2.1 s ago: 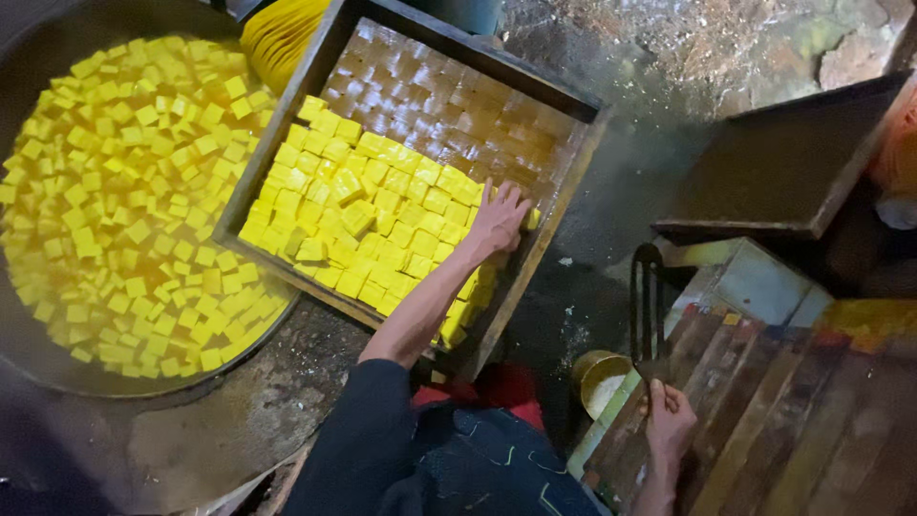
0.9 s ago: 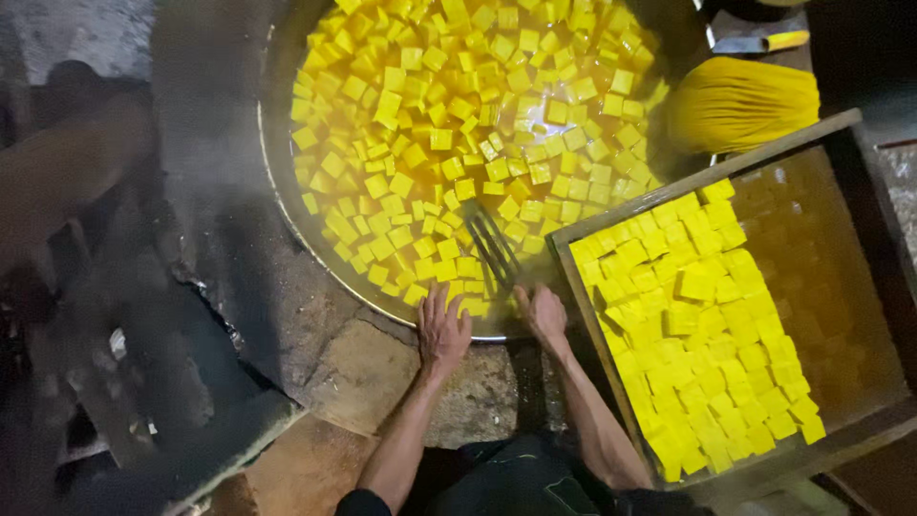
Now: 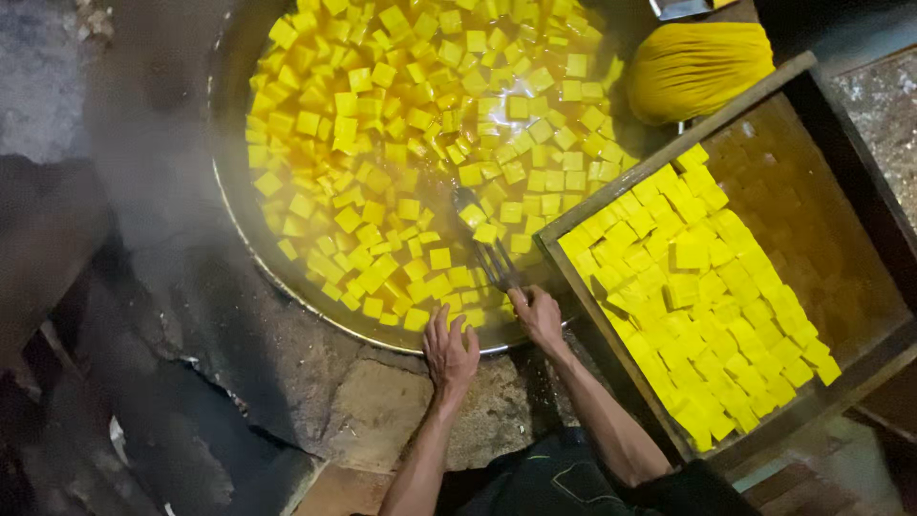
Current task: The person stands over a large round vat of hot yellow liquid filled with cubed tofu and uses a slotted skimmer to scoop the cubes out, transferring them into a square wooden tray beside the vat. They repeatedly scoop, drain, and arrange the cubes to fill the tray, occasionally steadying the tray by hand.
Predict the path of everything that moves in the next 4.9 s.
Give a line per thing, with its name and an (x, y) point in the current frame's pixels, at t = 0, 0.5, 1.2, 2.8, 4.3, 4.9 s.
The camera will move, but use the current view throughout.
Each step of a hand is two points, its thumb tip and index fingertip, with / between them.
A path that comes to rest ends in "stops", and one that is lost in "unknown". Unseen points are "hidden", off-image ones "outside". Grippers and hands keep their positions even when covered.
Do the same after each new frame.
black slotted skimmer: (487, 244) (477, 214) (742, 244) (690, 226) (451, 244) (433, 214)
scoop of yellow tofu cubes: (479, 224) (470, 173) (728, 190) (722, 167) stops
left hand: (469, 329)/(461, 317) (466, 332)/(457, 320) (451, 307)/(443, 298) (450, 243)/(427, 233) (462, 326)/(441, 312) (460, 328)/(441, 314)
right hand: (507, 287)/(515, 295) (475, 233)/(486, 236) (756, 289)/(761, 294) (690, 311)/(683, 312) (473, 270)/(486, 268) (461, 259)/(469, 259)

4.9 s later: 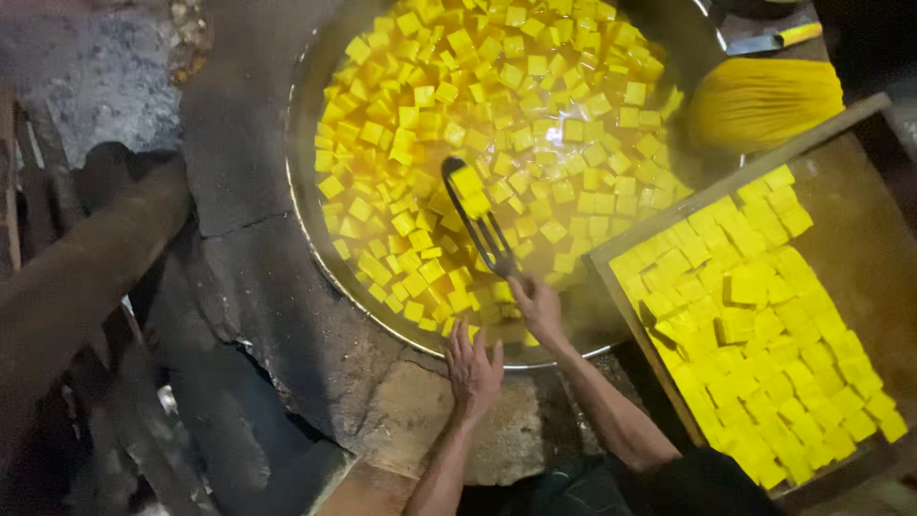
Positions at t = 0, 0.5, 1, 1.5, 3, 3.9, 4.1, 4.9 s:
black slotted skimmer: (483, 229) (533, 263) (553, 198) (845, 312) (528, 272) (513, 244) (586, 259) (520, 275)
scoop of yellow tofu cubes: (470, 192) (522, 235) (539, 138) (821, 261) stops
left hand: (499, 344)/(481, 328) (495, 348)/(479, 332) (483, 346)/(468, 331) (604, 375)/(602, 352) (503, 341)/(488, 323) (502, 346)/(489, 330) (500, 353)/(488, 338) (500, 344)/(486, 327)
right hand: (507, 275)/(514, 276) (537, 285)/(549, 287) (583, 257)/(574, 255) (861, 363)/(864, 362) (548, 301)/(565, 302) (541, 287)/(543, 290) (626, 343)/(629, 336) (560, 316)/(572, 319)

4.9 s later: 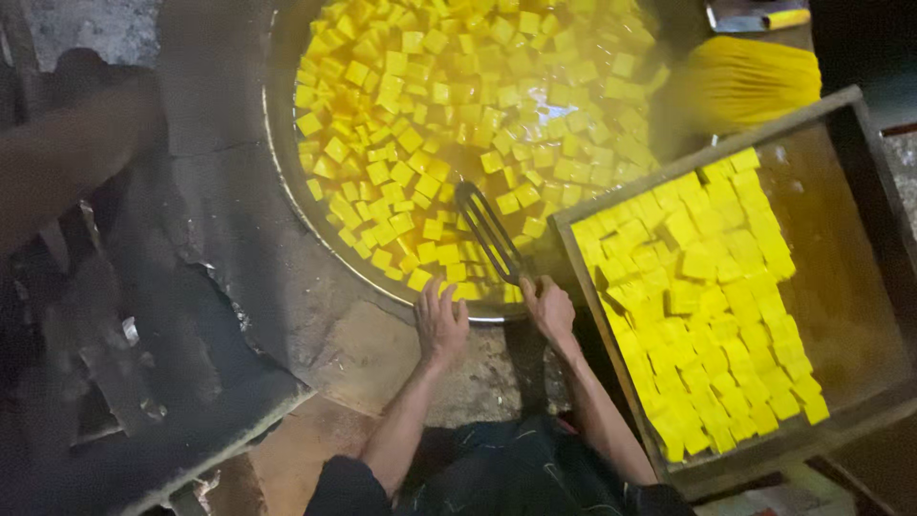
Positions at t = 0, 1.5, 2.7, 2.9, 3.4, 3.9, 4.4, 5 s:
black slotted skimmer: (491, 236) (501, 212) (477, 220) (493, 222) (479, 212) (515, 170) (795, 250) (790, 247)
scoop of yellow tofu cubes: hidden (498, 192) (478, 213) (494, 219) (473, 193) (512, 150) (792, 224) (759, 203)
left hand: (463, 302)/(451, 284) (467, 309)/(458, 294) (466, 309)/(458, 294) (465, 308)/(458, 294) (464, 312)/(457, 298) (463, 307)/(454, 290) (607, 310)/(613, 281) (588, 305)/(591, 277)
right hand: (525, 280)/(537, 286) (508, 239)/(518, 247) (498, 260)/(506, 266) (508, 257)/(518, 265) (481, 220)/(497, 230) (546, 244)/(539, 246) (801, 302)/(807, 307) (783, 291)/(802, 295)

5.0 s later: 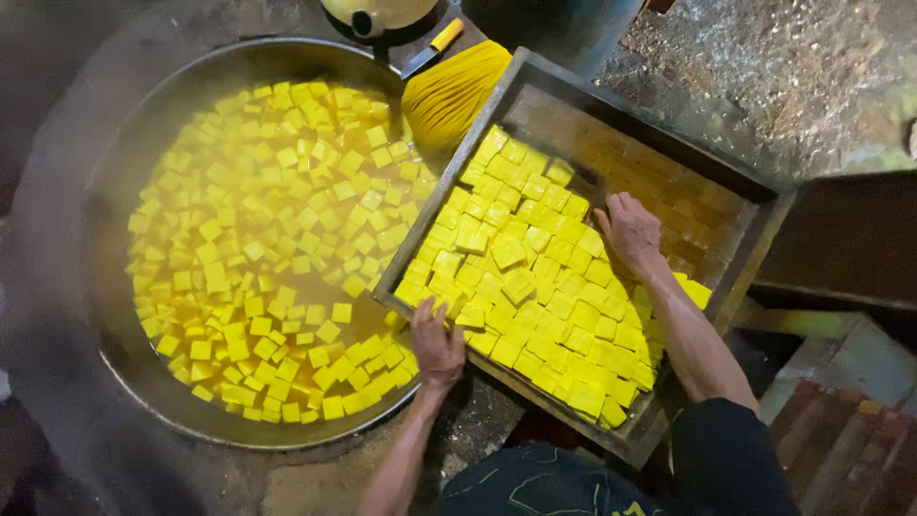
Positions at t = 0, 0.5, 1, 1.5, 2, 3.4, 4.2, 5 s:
black slotted skimmer: (570, 175) (341, 244) (287, 315) (257, 301) (284, 307) (370, 317) (310, 292) (293, 295)
left hand: (457, 327)/(440, 304) (356, 388)/(326, 379) (365, 391)/(340, 381) (364, 389)/(342, 380) (364, 391)/(341, 381) (367, 394)/(350, 387) stops
right hand: (593, 210)/(608, 204) (398, 283)/(404, 296) (306, 326)/(328, 329) (290, 316)/(313, 315) (300, 314)/(326, 322) (389, 340)/(412, 340) (329, 309)/(346, 300) (310, 307)/(332, 302)

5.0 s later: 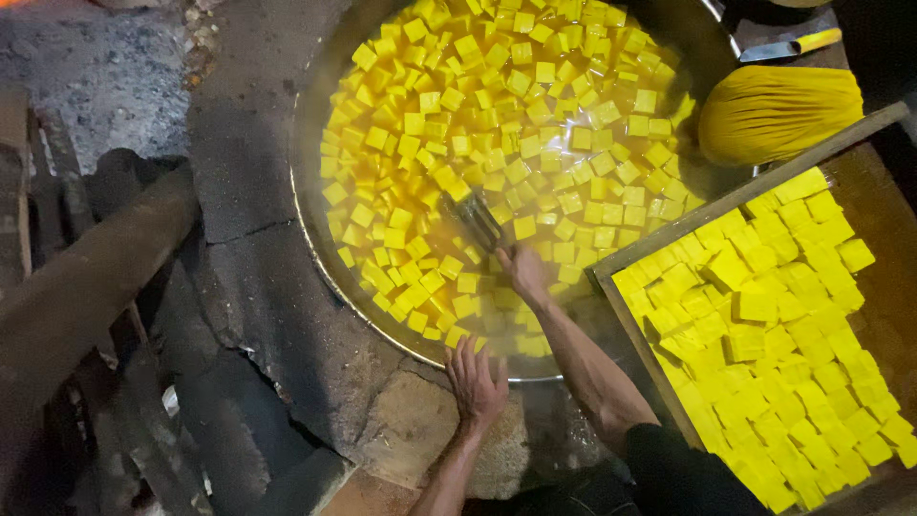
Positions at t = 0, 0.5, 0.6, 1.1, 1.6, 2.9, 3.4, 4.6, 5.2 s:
black slotted skimmer: (477, 222) (496, 259) (508, 272) (507, 248) (675, 270) (889, 325) (553, 304) (496, 242) (598, 263)
scoop of yellow tofu cubes: (451, 183) (478, 223) (504, 257) (498, 215) (664, 232) (886, 350) stops
scoop of yellow tofu cubes: hidden hidden hidden hidden hidden hidden hidden (479, 207) (588, 220)
left hand: (503, 362)/(486, 343) (502, 362)/(487, 345) (502, 364)/(487, 346) (496, 365)/(482, 348) (487, 362)/(471, 344) (601, 379)/(587, 360) (529, 358)/(508, 336) (538, 372)/(522, 353) (526, 481)/(505, 441)
right hand: (491, 243)/(507, 248) (525, 303)/(531, 308) (543, 319)/(553, 324) (515, 281)/(523, 275) (692, 353)/(685, 344) (863, 414)/(860, 409) (579, 331)/(595, 334) (515, 267)/(522, 271) (637, 333)/(638, 328)

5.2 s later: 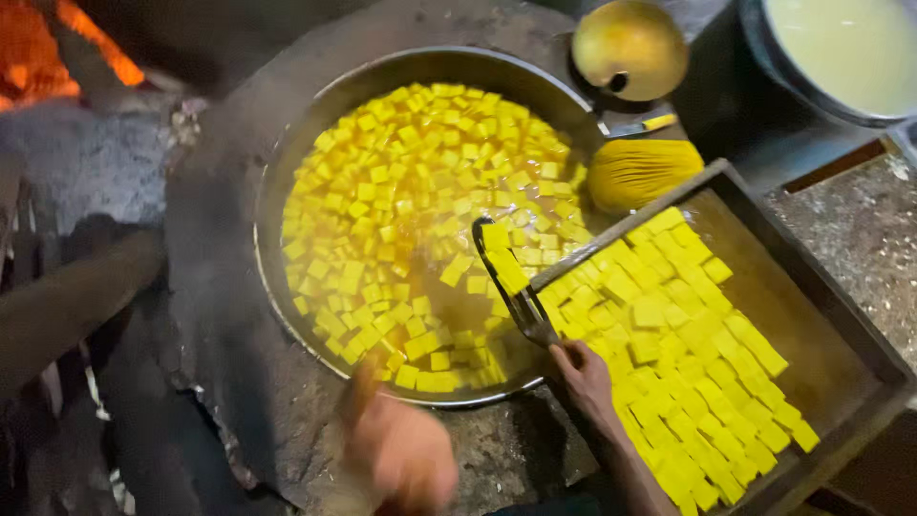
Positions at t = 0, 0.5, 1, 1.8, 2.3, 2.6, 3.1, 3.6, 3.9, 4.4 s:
black slotted skimmer: (516, 294) (670, 376) (817, 459) (859, 480) outside (713, 392) (475, 320) (446, 302) (457, 289) (427, 275)
scoop of yellow tofu cubes: (503, 258) (669, 338) (812, 421) (806, 429) (802, 409) stops
scoop of yellow tofu cubes: hidden hidden hidden hidden hidden hidden hidden (442, 272) (439, 263) (413, 248)
right hand: (554, 350)/(557, 349) (693, 459)/(689, 454) outside outside outside (738, 471)/(736, 469) (511, 359)/(516, 367) (450, 312)/(461, 324) (468, 313)/(481, 314) (438, 291)/(449, 300)

